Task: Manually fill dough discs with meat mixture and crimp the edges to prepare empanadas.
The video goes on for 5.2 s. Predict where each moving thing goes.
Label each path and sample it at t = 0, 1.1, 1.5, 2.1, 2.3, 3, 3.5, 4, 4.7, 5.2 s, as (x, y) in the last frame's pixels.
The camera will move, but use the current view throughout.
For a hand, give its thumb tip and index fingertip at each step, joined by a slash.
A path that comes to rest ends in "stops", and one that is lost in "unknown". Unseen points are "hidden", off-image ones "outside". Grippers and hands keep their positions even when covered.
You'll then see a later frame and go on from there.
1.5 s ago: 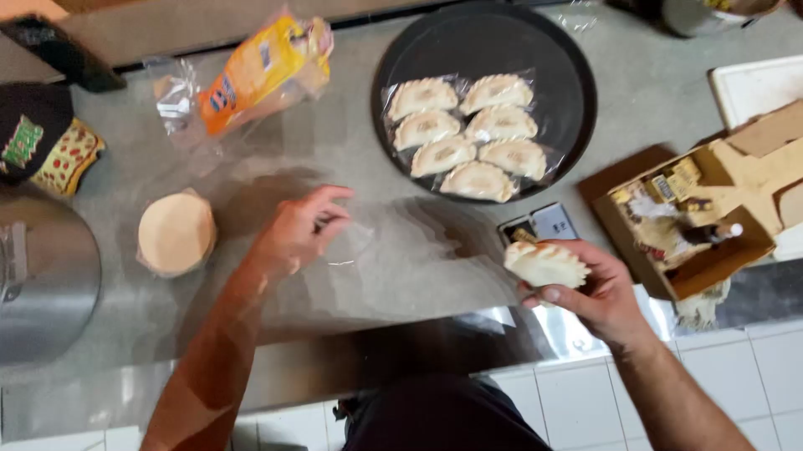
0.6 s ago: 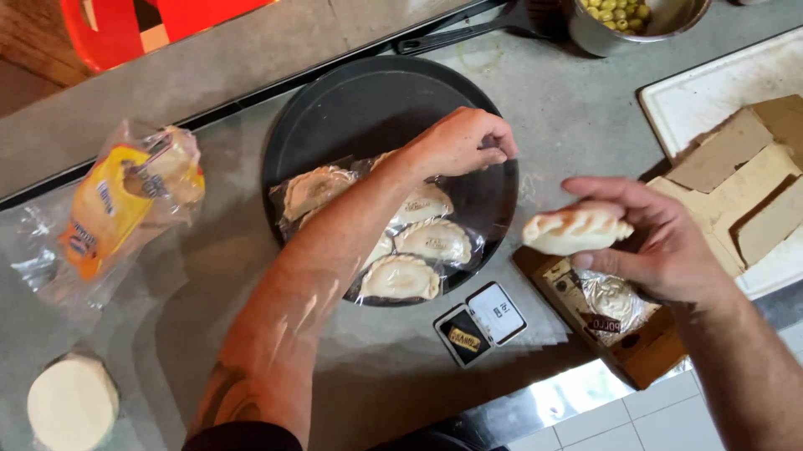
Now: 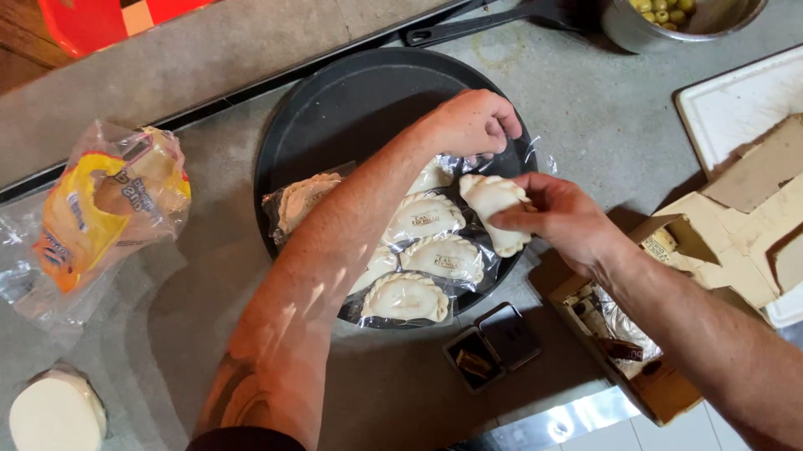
small wooden stamp: (473, 363) (473, 363) (483, 354) (509, 179) (507, 185) (520, 280) (487, 343) (497, 366) stops
clear plastic separator sheet: (527, 155) (546, 145) (533, 130) (535, 134) (535, 140) (534, 180) (534, 189) (511, 206) hidden hidden
left hand: (500, 146)/(516, 132) (529, 143)/(524, 139) (521, 136)/(525, 119) (522, 138)/(519, 127) (526, 141)/(522, 133) (517, 156)/(532, 154) (530, 172)/(537, 165) (503, 182)/(509, 182) (441, 298)/(461, 289) outside
right hand: (496, 225)/(495, 194) (524, 367)/(519, 345) (489, 381)/(489, 362) (515, 194)/(524, 170) (511, 199)/(522, 179) (529, 305)/(524, 273) (488, 365)/(496, 337) (538, 215)/(541, 190) (483, 263)/(491, 198) (402, 404)/(383, 372)

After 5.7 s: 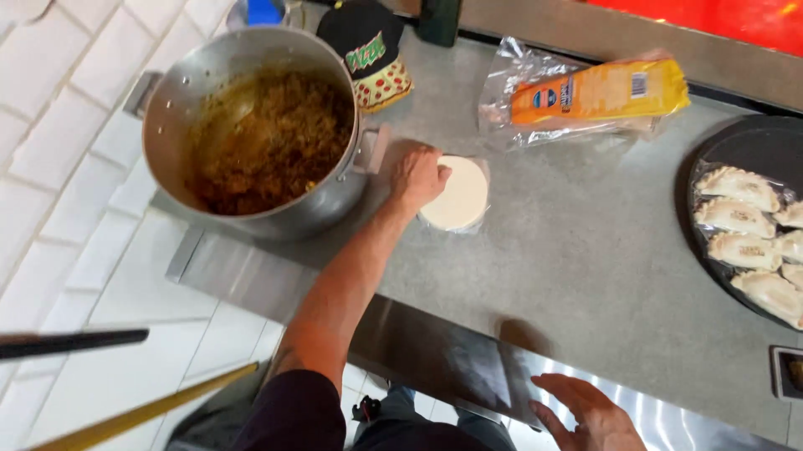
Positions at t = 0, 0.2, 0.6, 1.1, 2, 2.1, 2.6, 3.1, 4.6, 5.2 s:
clear plastic separator sheet: hidden hidden (435, 183) (435, 183) (435, 183) (435, 183) (434, 186) (453, 183) hidden hidden
left hand: (449, 168)/(439, 158) (446, 168)/(438, 164) (425, 164)/(423, 155) (422, 173)/(418, 175) (427, 167)/(427, 170) (423, 167)/(422, 168) (422, 173)/(420, 163) (411, 179)/(417, 170) (420, 173)/(421, 163) (413, 174)/(416, 169)
right hand: (538, 409)/(538, 379) (534, 408)/(537, 382) (504, 316)/(507, 293) (463, 248)/(460, 236) (475, 262)/(471, 250) (477, 260)/(473, 247) (473, 245)/(470, 235) (454, 185)/(456, 177) (431, 170)/(423, 165) (431, 164)/(424, 158)

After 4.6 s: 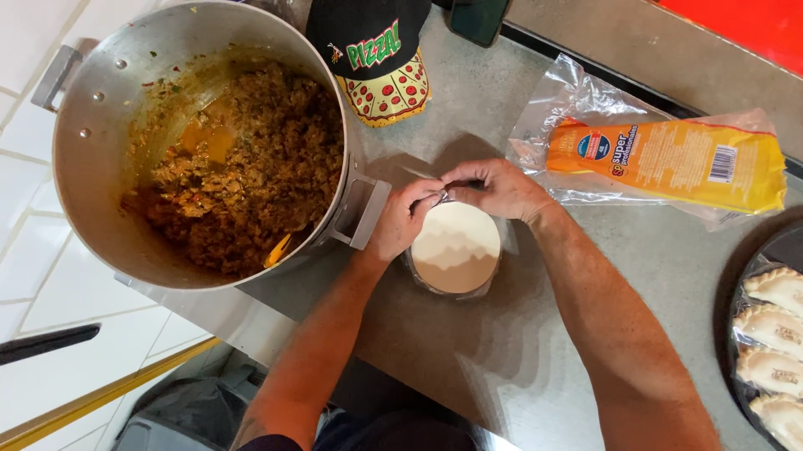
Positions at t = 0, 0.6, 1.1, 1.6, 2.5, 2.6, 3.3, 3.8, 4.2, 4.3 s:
left hand: (435, 196)/(439, 184) (428, 199)/(432, 194) (433, 197)/(437, 189) (503, 218)/(506, 201) (500, 214)/(496, 213) (500, 214)/(497, 211) (491, 219)/(492, 209) (483, 231)/(494, 217) (479, 226)/(480, 223) (477, 227)/(481, 225)
right hand: (450, 197)/(441, 187) (452, 188)/(444, 177) (452, 193)/(447, 186) (508, 228)/(509, 219) (511, 219)/(503, 223) (510, 219)/(503, 224) (509, 219)/(503, 224) (500, 228)/(495, 225) stops

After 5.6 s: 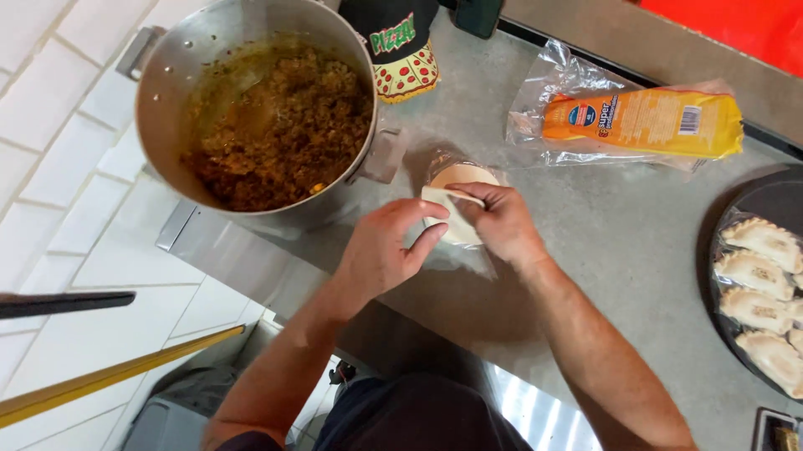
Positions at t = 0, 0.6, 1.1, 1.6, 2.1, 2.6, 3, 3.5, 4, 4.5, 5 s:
round dough disc: (453, 215) (419, 258) (350, 294) (114, 197) (118, 109) (142, 115) (131, 112) (159, 102) (220, 113) (236, 121) (227, 118)
yellow-handled spoon: (317, 189) (317, 189) (317, 189) (310, 171) (380, 190) (331, 128) (329, 156) (342, 146) (343, 116) (259, 136) (252, 137)
portion of meat filling: hidden hidden hidden hidden hidden hidden hidden (308, 150) (301, 115) (250, 120) (243, 122)
left hand: (444, 230)/(444, 211) (383, 226)/(429, 209) (283, 272)/(332, 240) (18, 208)/(101, 156) (45, 108)/(111, 69) (71, 116)/(134, 75) (65, 116)/(124, 78) (102, 92)/(169, 65) (172, 91)/(235, 77) (192, 109)/(245, 89) (182, 103)/(238, 85)
right hand: (457, 203)/(449, 193) (404, 330)/(395, 298) (428, 277)/(424, 250) (315, 165)/(344, 154) (385, 198)/(409, 196) (356, 147)/(356, 135) (337, 154)/(346, 152) (358, 146)/(360, 157) (375, 116)/(376, 123) (292, 170)/(271, 134) (296, 179)/(260, 139)

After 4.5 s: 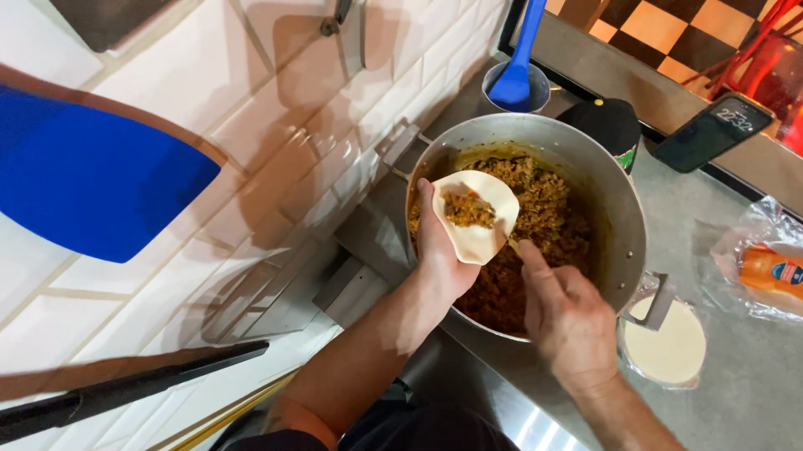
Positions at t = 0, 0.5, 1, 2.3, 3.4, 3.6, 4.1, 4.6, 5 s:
round dough disc: (474, 215) (473, 213) (460, 208) (427, 198) (469, 221) (470, 219) (470, 219) (467, 220) (455, 213)
yellow-handled spoon: (513, 244) (512, 246) (576, 217) (524, 250) (541, 221) (533, 229) (546, 227) (550, 231) (575, 284)
portion of meat filling: (468, 209) (466, 211) (453, 205) (422, 198) (462, 214) (462, 215) (463, 211) (460, 214) (449, 208)
left hand: (419, 186)/(468, 177) (418, 180)/(468, 174) (405, 178)/(453, 169) (371, 170)/(419, 160) (420, 183)/(473, 177) (421, 182)/(471, 179) (420, 181)/(469, 174) (418, 182)/(467, 175) (402, 176)/(456, 172)
right hand: (529, 283)/(525, 245) (534, 294)/(524, 253) (601, 253)/(594, 232) (543, 254)/(537, 252) (559, 249)/(557, 219) (555, 258)/(550, 228) (568, 253)/(565, 230) (572, 260)/(571, 236) (590, 305)/(597, 287)

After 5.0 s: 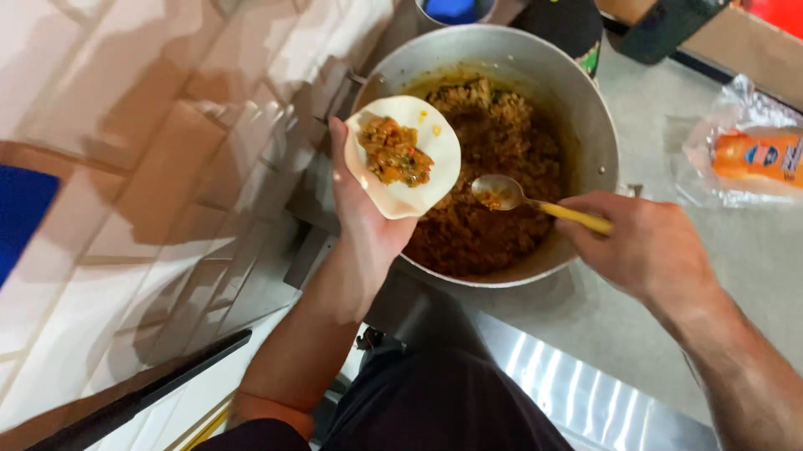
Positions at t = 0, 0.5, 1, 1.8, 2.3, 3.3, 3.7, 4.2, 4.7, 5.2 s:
round dough disc: (401, 157) (403, 161) (439, 156) (451, 169) (465, 196) (482, 204) (506, 211) (501, 225) (495, 232) (498, 241)
yellow-handled spoon: (546, 208) (516, 227) hidden hidden hidden hidden hidden hidden hidden hidden
portion of meat filling: (394, 152) (396, 155) (430, 150) (445, 165) (459, 189) (482, 200) (528, 218) (503, 228) (502, 230) (514, 243)
left hand: (330, 125)/(394, 106) (332, 126)/(392, 108) (369, 113)/(436, 99) (367, 137)/(438, 108) (381, 165)/(457, 128) (404, 179)/(482, 144) (542, 316)/(522, 136) (492, 185)/(551, 186) (513, 261)/(497, 132) (522, 294)/(527, 144)
right hand: (563, 228)/(569, 207) (527, 236)/(543, 240) (467, 238)/(499, 190) (494, 227)/(519, 232) (490, 250)/(523, 202) (517, 246)/(536, 225) (546, 259)/(557, 236) (555, 267)/(557, 247) (537, 280)/(560, 232) (547, 275)/(552, 258)

